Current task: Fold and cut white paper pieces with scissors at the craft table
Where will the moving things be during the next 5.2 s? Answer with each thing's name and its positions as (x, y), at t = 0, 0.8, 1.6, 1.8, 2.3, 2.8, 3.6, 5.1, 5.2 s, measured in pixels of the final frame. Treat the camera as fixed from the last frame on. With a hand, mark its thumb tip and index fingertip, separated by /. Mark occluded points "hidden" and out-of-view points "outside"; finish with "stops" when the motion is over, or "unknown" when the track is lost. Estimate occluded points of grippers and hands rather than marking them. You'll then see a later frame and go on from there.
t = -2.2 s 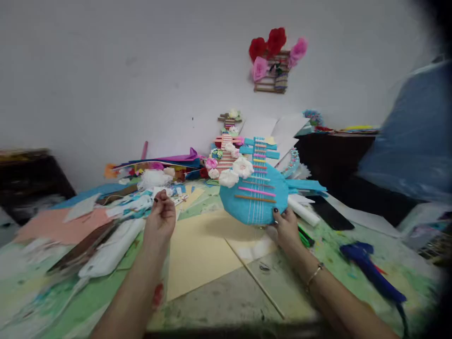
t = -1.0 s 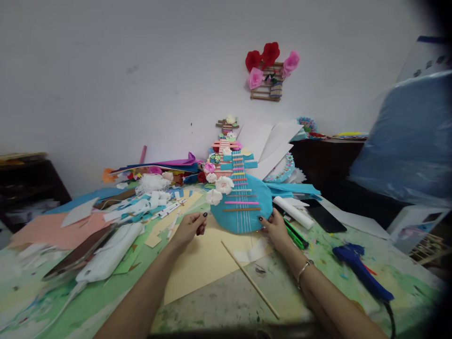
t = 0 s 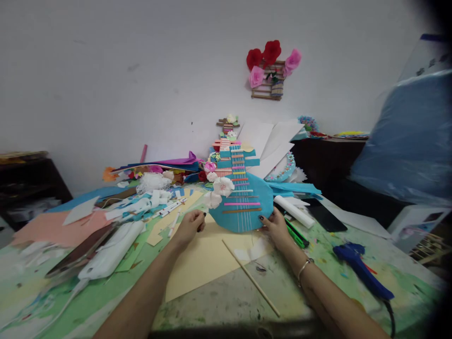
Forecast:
blue paper lute with white flowers: (242, 201) (242, 198) (233, 205) (232, 205) (231, 206) (228, 206) (222, 209) (229, 213) (229, 212)
left hand: (208, 213)/(201, 223) (209, 212)/(198, 204) (202, 208)/(195, 205) (201, 208)/(194, 205) (200, 207)/(192, 205) (209, 212)/(187, 192) (201, 207)/(185, 193) (199, 210)/(196, 202) (195, 213)/(194, 207)
right hand: (259, 215)/(263, 207) (259, 215)/(263, 207) (252, 221)/(254, 210) (251, 222)/(253, 210) (251, 223)/(253, 212) (248, 223)/(252, 211) (244, 225)/(248, 215) (255, 217)/(258, 220) (261, 218)/(265, 222)

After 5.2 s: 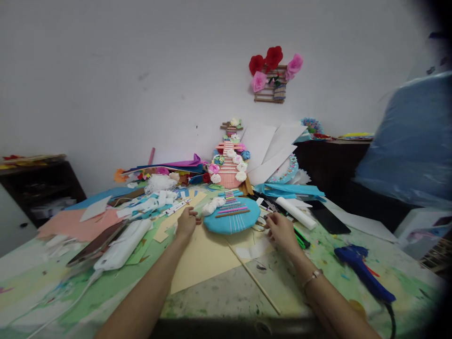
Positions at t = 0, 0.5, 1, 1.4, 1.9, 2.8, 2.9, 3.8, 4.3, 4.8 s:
blue paper lute with white flowers: (231, 213) (233, 213) (232, 209) (229, 207) (218, 209) (214, 211) (214, 211) (218, 207) (221, 206) (220, 202)
thin wooden stick: (254, 279) (251, 271) (290, 241) (250, 187) (217, 187) (212, 191) (212, 192) (218, 185) (222, 182) (229, 178)
left hand: (199, 213)/(197, 208) (216, 220)/(217, 218) (217, 213)/(212, 209) (210, 210)/(205, 208) (207, 208)/(202, 207) (209, 209)/(202, 206) (209, 209)/(202, 206) (206, 207)/(200, 206) (208, 209)/(202, 204) (207, 209)/(199, 203)
right hand: (262, 218)/(265, 222) (266, 281)/(262, 284) (307, 251)/(303, 243) (257, 185)/(254, 181) (217, 185)/(215, 187) (209, 192)/(209, 197) (209, 192)/(209, 197) (218, 182)/(216, 185) (223, 177)/(223, 180) (231, 172)/(229, 173)

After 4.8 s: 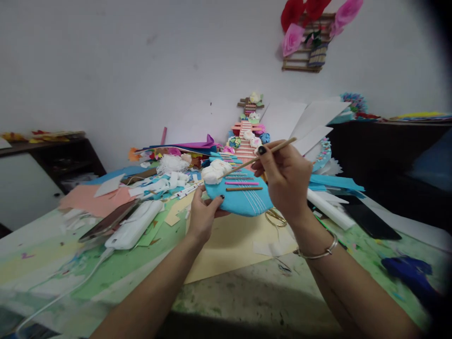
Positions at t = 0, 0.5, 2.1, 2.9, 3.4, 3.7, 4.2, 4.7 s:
blue paper lute with white flowers: (240, 188) (216, 183) (211, 184) (213, 185) (214, 187) (215, 185) (211, 171) (239, 174)
thin wooden stick: (258, 158) (241, 177) (251, 178) (247, 179) (251, 182) (254, 178) hidden hidden
left hand: (224, 195)/(214, 188) (218, 196)/(205, 183) (216, 197)/(208, 185) (218, 198)/(209, 185) (217, 196)/(207, 185) (217, 197)/(208, 184) (213, 192)/(200, 180) (231, 199)/(218, 187)
right hand: (264, 150)/(259, 152) (233, 177)/(229, 177) (234, 183)/(228, 173) (231, 183)/(227, 176) (233, 184)/(228, 178) (239, 180)/(232, 172) (252, 215)/(250, 200) (270, 195)/(266, 191)

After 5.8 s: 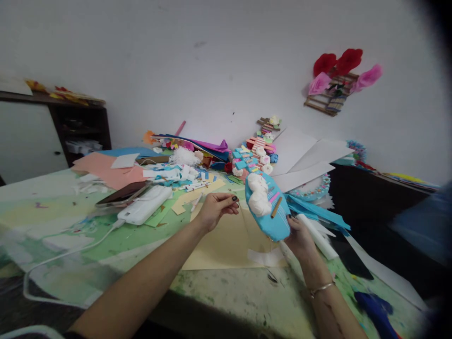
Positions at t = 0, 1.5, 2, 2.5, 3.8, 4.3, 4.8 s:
blue paper lute with white flowers: (266, 202) hidden hidden (277, 206) (259, 219) stops
left hand: (239, 199)/(239, 201) (227, 191)/(225, 187) (216, 199)/(221, 200) (212, 208)/(210, 206) (271, 248)/(263, 257) (268, 249)/(257, 251) (261, 238)/(253, 249)

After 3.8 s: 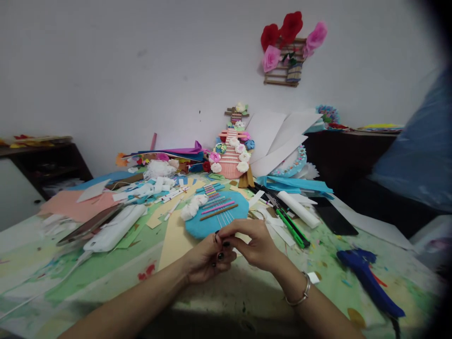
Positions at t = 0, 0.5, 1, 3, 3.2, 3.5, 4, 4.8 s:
blue paper lute with white flowers: (215, 211) (215, 211) (215, 211) (215, 210) (221, 208) (232, 204) (235, 202) (284, 183)
gold-handled scissors: (251, 215) (251, 215) (251, 215) (251, 215) (251, 215) hidden hidden (247, 203)
left hand: (224, 237)/(227, 247) (224, 238)/(222, 242) (214, 230)/(215, 242) (205, 239)/(223, 231) (215, 235)/(232, 230) (232, 237)/(244, 229) (236, 232)/(245, 225) (240, 221)/(253, 214)
right hand: (226, 238)/(219, 240) (224, 238)/(220, 242) (230, 233)/(227, 234) unknown

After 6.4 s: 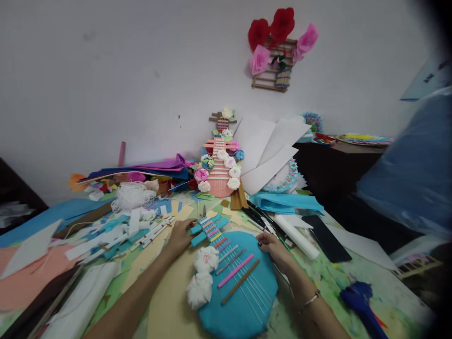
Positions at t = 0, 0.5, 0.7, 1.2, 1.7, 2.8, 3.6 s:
white marker pen: hidden hidden hidden (167, 221) (159, 229) (218, 247) (254, 262)
left hand: (198, 231)/(198, 221) (198, 230)/(201, 217) (195, 228)/(199, 219) (163, 227)/(165, 221) (149, 232)/(154, 226) (211, 254)/(211, 248) (231, 277)/(233, 286)
right hand: (260, 248)/(255, 243) (270, 234)/(266, 233) (268, 234)/(267, 233) (268, 230)/(268, 238) (272, 229)/(271, 222) (235, 268)/(224, 254) (243, 262)/(246, 269)

